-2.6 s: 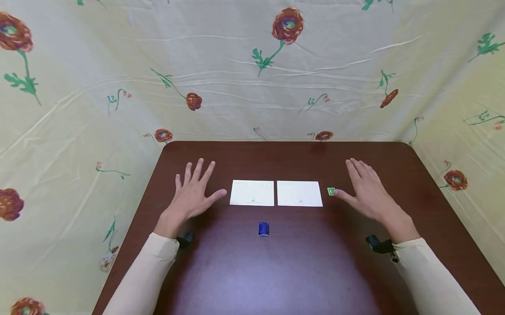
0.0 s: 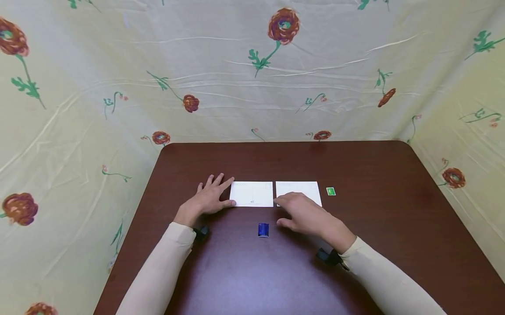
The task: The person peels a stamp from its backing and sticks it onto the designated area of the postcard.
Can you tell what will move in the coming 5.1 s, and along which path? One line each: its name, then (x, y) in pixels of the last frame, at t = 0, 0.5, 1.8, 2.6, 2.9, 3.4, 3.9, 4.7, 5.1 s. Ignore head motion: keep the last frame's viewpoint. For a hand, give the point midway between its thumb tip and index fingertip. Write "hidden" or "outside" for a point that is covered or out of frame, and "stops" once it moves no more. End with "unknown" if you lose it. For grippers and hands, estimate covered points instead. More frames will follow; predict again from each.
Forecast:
blue stamp: (264, 230) (264, 230) (263, 231) (263, 235) (263, 230) (261, 215) (258, 210) (254, 204) (253, 202)
right hand: (268, 212) (261, 223) (259, 230) (260, 228) (261, 224) (259, 209) (255, 204) (251, 198) (249, 197)

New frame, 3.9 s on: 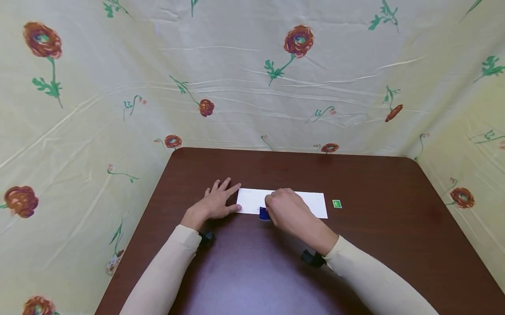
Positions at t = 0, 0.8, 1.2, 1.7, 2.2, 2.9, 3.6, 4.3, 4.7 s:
blue stamp: (265, 214) (261, 207) stops
left hand: (234, 195) (241, 191) (249, 196) (249, 203) (248, 203) (249, 202) (250, 204) stops

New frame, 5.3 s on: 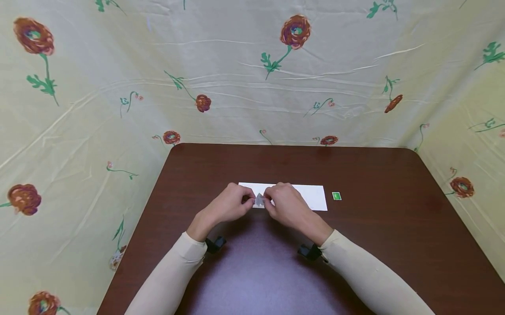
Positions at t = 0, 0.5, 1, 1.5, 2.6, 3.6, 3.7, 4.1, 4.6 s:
white stamp backing paper: (262, 200) (267, 199) (261, 207) (250, 225) (248, 235) stops
right hand: (259, 200) (265, 198) (259, 205) (247, 223) (247, 225) (251, 204) (251, 204) (250, 205) (254, 202)

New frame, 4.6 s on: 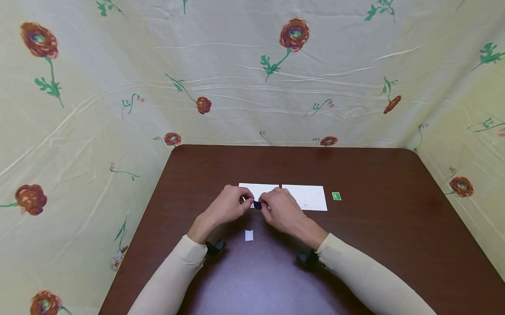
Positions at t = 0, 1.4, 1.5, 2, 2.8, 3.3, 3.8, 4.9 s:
blue stamp: (257, 206) (267, 180) (268, 179) (271, 179) (274, 183) (274, 186) stops
left hand: (246, 201) (256, 179) (256, 178) (259, 177) (262, 182) (263, 184) stops
right hand: (254, 203) (262, 178) (263, 178) (267, 176) (270, 182) (270, 184) stops

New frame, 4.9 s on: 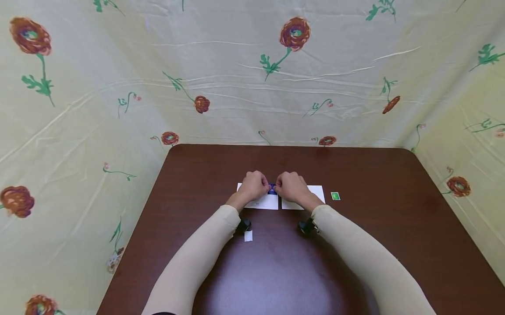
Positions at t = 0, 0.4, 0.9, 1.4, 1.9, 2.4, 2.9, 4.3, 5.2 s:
left hand: (261, 188) (261, 188) (260, 185) (262, 186) (262, 189) (260, 189) (259, 189) (269, 173) (283, 188)
right hand: (269, 188) (269, 188) (269, 187) (268, 188) (268, 189) (267, 189) (268, 189) (284, 175) (308, 177)

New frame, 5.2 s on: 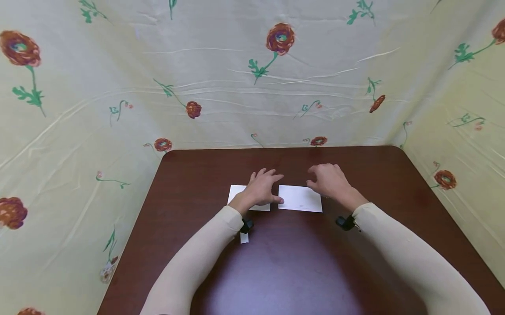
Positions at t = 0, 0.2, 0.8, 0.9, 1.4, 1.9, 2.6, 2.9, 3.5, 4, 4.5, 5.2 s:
green stamp: (327, 194) (327, 194) (327, 194) (327, 194) (328, 194) (327, 193) (326, 191) (319, 189) (299, 207) (295, 212) (295, 210) (292, 209)
right hand: (300, 177) (304, 179) (317, 186) (318, 187) (322, 193) unknown

